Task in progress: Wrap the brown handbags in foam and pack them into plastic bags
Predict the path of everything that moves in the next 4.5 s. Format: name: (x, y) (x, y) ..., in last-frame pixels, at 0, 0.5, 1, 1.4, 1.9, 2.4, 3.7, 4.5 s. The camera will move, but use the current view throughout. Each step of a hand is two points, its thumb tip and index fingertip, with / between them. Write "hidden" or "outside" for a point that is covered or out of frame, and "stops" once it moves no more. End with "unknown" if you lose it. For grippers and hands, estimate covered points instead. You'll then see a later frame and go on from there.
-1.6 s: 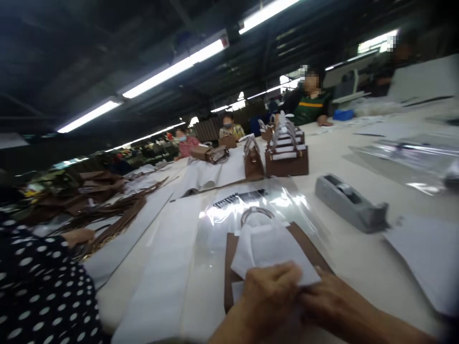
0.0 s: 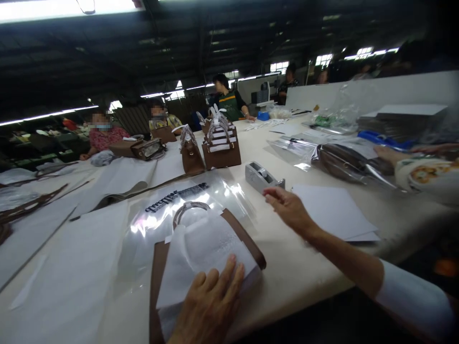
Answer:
brown handbag: (204, 272) (202, 264) (200, 256) (203, 268) (197, 263) (201, 264) (208, 268) (204, 270)
white foam sheet: (202, 263) (202, 258) (201, 254) (203, 262) (198, 258) (201, 259) (206, 265) (194, 272)
piece of clear tape: hidden hidden (284, 190) (265, 214) (240, 272) (249, 283) hidden hidden
right hand: (267, 197)/(263, 192) (267, 165)/(268, 169) (284, 187)/(286, 191) (266, 214)/(271, 217) (240, 268)/(248, 273) (252, 284)/(261, 267) (191, 294)/(170, 266) (188, 311)/(152, 322)

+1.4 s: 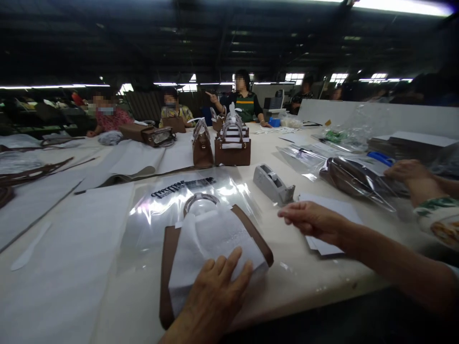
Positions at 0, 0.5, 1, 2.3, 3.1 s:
piece of clear tape: (278, 214) (251, 264) (258, 276) hidden hidden
left hand: (236, 283)/(250, 264) (240, 282)/(253, 266) (240, 288)/(254, 265) (174, 297)/(172, 282) (180, 277)/(180, 278)
right hand: (280, 214)/(284, 218) (252, 260)/(259, 267) (264, 278)/(271, 263) (202, 279)/(185, 249) (199, 293)/(168, 298)

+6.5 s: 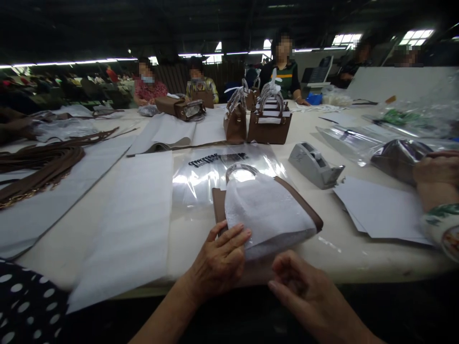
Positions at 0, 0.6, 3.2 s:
brown handbag: (265, 212) (267, 211) (346, 195)
white foam sheet: (265, 212) (267, 211) (373, 211)
clear plastic bag: (222, 177) (222, 177) (234, 181)
piece of clear tape: (271, 272) (251, 248) hidden
left hand: (240, 257)/(247, 257) (240, 255)/(247, 255) (232, 200)/(231, 204)
right hand: (271, 279)/(272, 270) (276, 266)/(262, 267) (282, 213)/(267, 205)

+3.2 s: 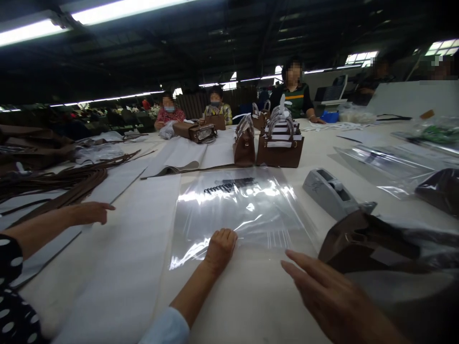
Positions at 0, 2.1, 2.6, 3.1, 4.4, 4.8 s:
brown handbag: (387, 268) (387, 268) hidden hidden (302, 260) (262, 230)
white foam sheet: (412, 291) (412, 291) hidden hidden (299, 255) (265, 226)
clear plastic bag: (237, 218) (238, 224) (238, 256) (237, 245) (243, 220) (255, 226)
left hand: (236, 238)/(235, 242) (258, 218)/(270, 208) (270, 218)/(262, 222) (290, 251)/(286, 258) (251, 241)/(250, 245) (308, 272)/(309, 284)

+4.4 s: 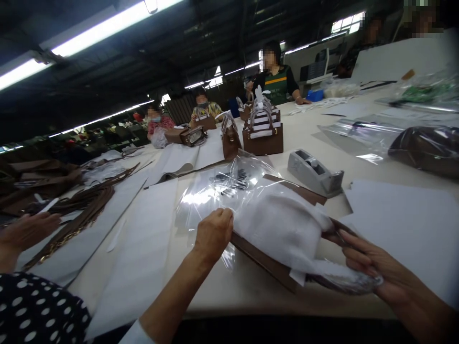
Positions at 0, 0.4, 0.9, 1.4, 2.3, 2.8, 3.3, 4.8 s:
brown handbag: (280, 229) (245, 212) (233, 230) (228, 219) (232, 216) stops
white foam sheet: (280, 226) (251, 207) (237, 221) (239, 210) (275, 213) stops
clear plastic bag: (226, 205) (232, 208) (217, 220) (218, 213) (222, 222) stops
white cardboard sheet: (409, 229) (409, 229) (409, 229) (409, 229) outside (400, 236) (384, 233) (229, 205)
left hand: (230, 219)/(231, 222) (270, 232)/(272, 241) (255, 211)/(256, 214) (251, 184)/(251, 180) (361, 235)/(356, 240) (337, 232)/(340, 232) (306, 245)/(290, 225) (284, 244)/(284, 229)
right hand: (342, 237)/(340, 234) (295, 217)/(293, 216) (285, 210)/(278, 207) (278, 198)/(274, 196) (443, 316)/(404, 288) (446, 264)/(455, 252) (407, 247)/(404, 245) (411, 276)/(388, 246)

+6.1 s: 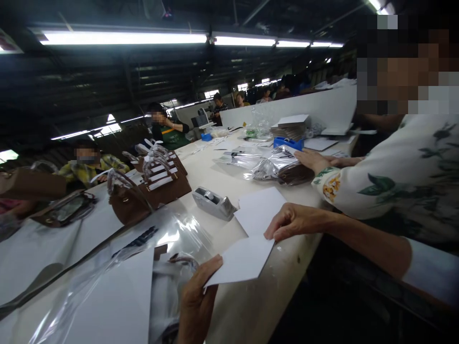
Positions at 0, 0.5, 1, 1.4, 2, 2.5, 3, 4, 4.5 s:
brown handbag: (158, 296) (158, 296) (144, 313) (119, 318) (124, 313) (118, 320) (122, 320) (144, 314) (132, 323)
white foam sheet: (164, 296) (164, 296) (155, 295) (147, 294) (140, 290) (141, 291) (145, 293) outside (114, 327)
clear plastic bag: (108, 291) (108, 291) outside (114, 338) outside outside outside outside outside
white cardboard sheet: (111, 306) (111, 306) (111, 306) (93, 324) (96, 332) (95, 336) (103, 335) hidden outside
white cardboard sheet: (240, 260) (254, 225) (257, 193) (226, 292) (200, 299) (219, 317) (194, 303) outside outside
left hand: (216, 279)/(222, 265) (244, 248)/(245, 236) (196, 308)/(189, 289) (155, 309)/(159, 305) (164, 312)/(164, 313) (163, 315)/(165, 308) (167, 314)/(169, 306) outside/(101, 312) (135, 306)/(108, 293)
right hand: (276, 238)/(268, 240) (280, 207)/(267, 208) (277, 211)/(276, 213) (242, 267)/(242, 272) (224, 282)/(224, 287) (233, 279)/(236, 279) (211, 286)/(212, 284) (171, 329)/(173, 338) (165, 329)/(168, 331)

